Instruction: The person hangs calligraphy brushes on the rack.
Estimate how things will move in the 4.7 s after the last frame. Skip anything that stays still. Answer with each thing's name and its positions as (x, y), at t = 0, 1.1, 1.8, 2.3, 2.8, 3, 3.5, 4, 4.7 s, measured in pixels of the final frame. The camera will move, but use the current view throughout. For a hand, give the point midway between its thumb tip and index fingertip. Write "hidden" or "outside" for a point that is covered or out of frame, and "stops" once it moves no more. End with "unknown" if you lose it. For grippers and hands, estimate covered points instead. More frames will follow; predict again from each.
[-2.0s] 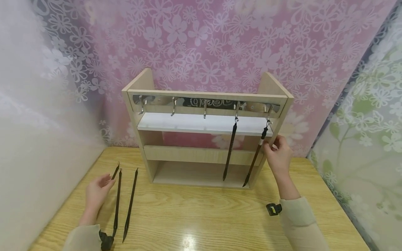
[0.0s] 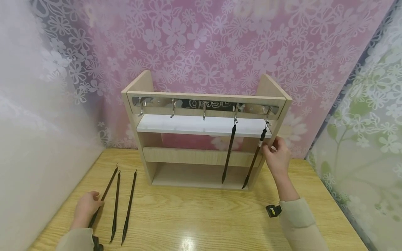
dark brown calligraphy brush: (104, 196) (103, 197) (96, 189) (100, 178) (112, 172) (117, 170) (126, 167) (139, 164) (161, 162)
left hand: (106, 197) (105, 200) (100, 191) (105, 181) (117, 177) (122, 175) (131, 174) (145, 172) (166, 171)

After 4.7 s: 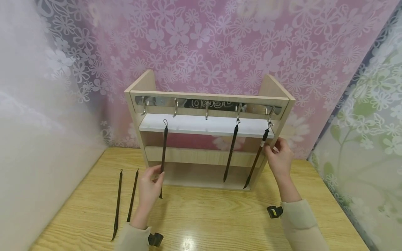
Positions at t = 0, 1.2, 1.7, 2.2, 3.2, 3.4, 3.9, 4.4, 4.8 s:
dark brown calligraphy brush: (163, 162) (190, 163) (198, 161) (198, 160) (198, 159) (199, 158) (203, 156) stops
left hand: (168, 170) (193, 172) (200, 171) (201, 169) (201, 168) (203, 167) (207, 165) stops

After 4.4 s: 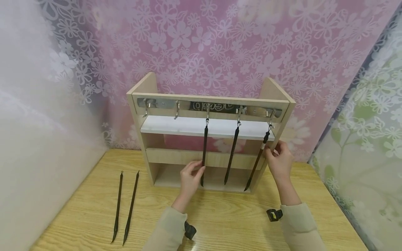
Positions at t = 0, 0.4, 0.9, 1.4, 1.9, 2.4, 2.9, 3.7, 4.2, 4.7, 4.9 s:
left hand: (209, 164) (208, 164) (208, 165) (206, 167) (195, 169) (181, 170) (166, 175) (147, 181) (137, 186) (128, 186) (127, 187)

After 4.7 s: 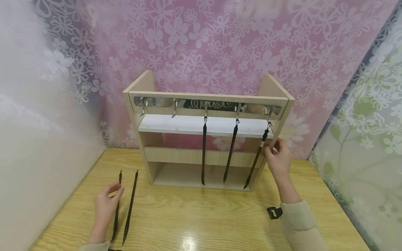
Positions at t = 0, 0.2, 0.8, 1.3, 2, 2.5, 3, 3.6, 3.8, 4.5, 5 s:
dark brown calligraphy brush: (117, 206) (117, 206) (117, 206) (117, 206) (117, 206) (117, 207) (118, 206) (116, 207) (115, 206) (113, 200) (116, 190)
left hand: (127, 186) (126, 186) (124, 192) (122, 196) (123, 199) (124, 199) (123, 200) (122, 201) (121, 201) (118, 195) (121, 187)

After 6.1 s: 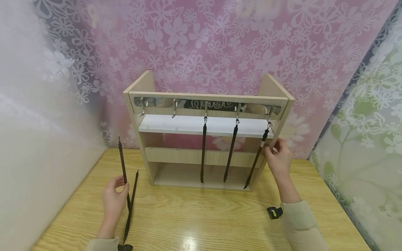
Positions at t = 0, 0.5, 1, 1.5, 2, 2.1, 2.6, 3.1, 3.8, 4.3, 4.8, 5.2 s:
dark brown calligraphy brush: (125, 178) (133, 174) (142, 171) (150, 167) (158, 163) (159, 161) (169, 156) stops
left hand: (131, 180) (139, 177) (148, 174) (157, 170) (164, 167) (166, 166) (174, 162) stops

